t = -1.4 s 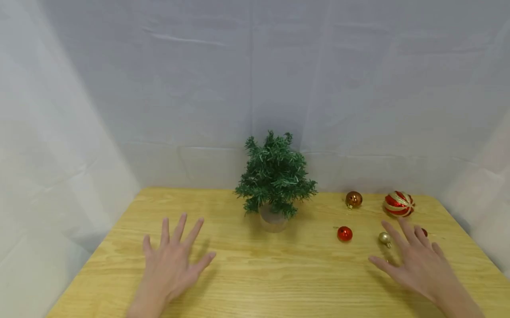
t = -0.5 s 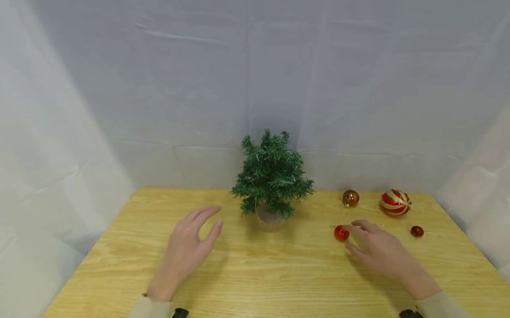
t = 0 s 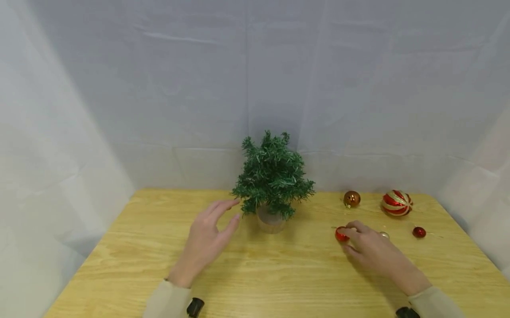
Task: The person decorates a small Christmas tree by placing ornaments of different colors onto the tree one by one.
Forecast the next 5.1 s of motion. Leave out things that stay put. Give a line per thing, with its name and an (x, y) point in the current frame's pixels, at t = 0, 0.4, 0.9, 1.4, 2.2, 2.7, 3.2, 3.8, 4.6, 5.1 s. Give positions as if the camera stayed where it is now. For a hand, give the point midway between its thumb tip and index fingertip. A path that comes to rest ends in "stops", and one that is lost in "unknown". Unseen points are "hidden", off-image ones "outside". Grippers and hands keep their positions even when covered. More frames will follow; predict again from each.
shiny red ball ornament: (342, 234) (344, 237) (346, 238) (344, 239) (336, 220) (329, 220) (318, 219) (305, 220) (307, 225) (315, 231)
left hand: (235, 208) (242, 209) (249, 214) (250, 217) (248, 217) (247, 216) (262, 218) (281, 226) (274, 222) (275, 223)
right hand: (330, 236) (334, 241) (331, 238) (330, 238) (326, 221) (321, 222) (306, 223) (296, 226) (295, 229) (297, 231)

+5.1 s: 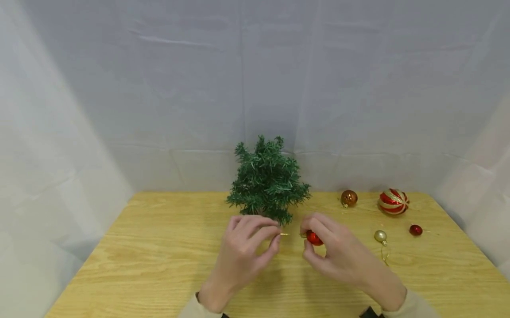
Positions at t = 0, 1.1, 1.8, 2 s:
shiny red ball ornament: (315, 237) (288, 239) (276, 207) (270, 196)
left hand: (273, 230) (269, 220) (257, 189) (254, 179)
right hand: (295, 237) (284, 226) (275, 192) (272, 182)

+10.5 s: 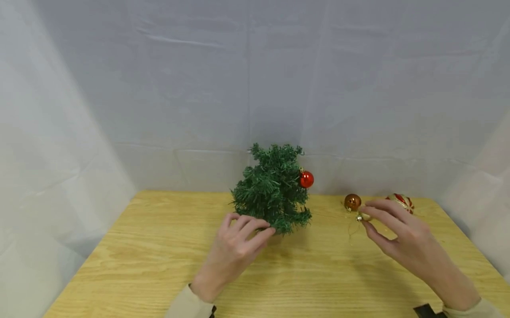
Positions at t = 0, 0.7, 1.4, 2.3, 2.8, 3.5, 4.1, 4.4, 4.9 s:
small gold ball ornament: (366, 215) (346, 213) (323, 214) (309, 221) (314, 227) (302, 234) (291, 240) (291, 244) (271, 224)
left hand: (265, 231) (267, 229) (277, 226) (290, 230) (276, 225) (274, 227) (269, 223) (266, 222) (256, 209)
right hand: (351, 218) (332, 214) (310, 214) (296, 222) (299, 232) (291, 234) (285, 234) (285, 230) (277, 213)

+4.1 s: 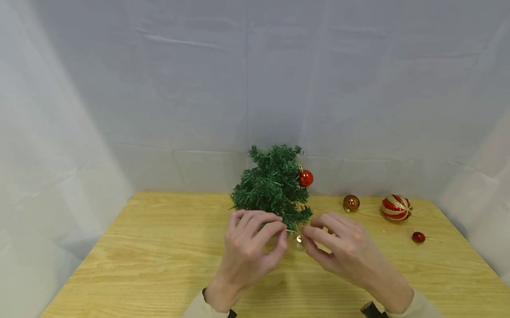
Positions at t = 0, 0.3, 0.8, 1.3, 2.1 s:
small gold ball ornament: (300, 240) (302, 245) (280, 227) (264, 214) (261, 205)
left hand: (277, 226) (274, 225) (263, 212) (247, 193) (247, 181)
right hand: (295, 235) (295, 231) (285, 215) (270, 199) (266, 185)

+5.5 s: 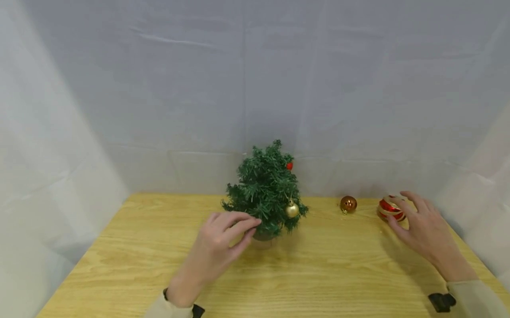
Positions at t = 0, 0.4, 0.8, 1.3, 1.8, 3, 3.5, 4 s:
large red and gold striped ornament: (392, 209) (392, 209) (392, 209) (381, 250) (379, 269) (373, 276) (369, 279) (356, 282)
left hand: (252, 225) (252, 225) (252, 225) (252, 224) (253, 223) (232, 202) (231, 206) (230, 207)
right hand: (378, 206) (387, 217) (387, 227) (392, 256) (399, 277) (395, 286) (392, 287) (390, 293)

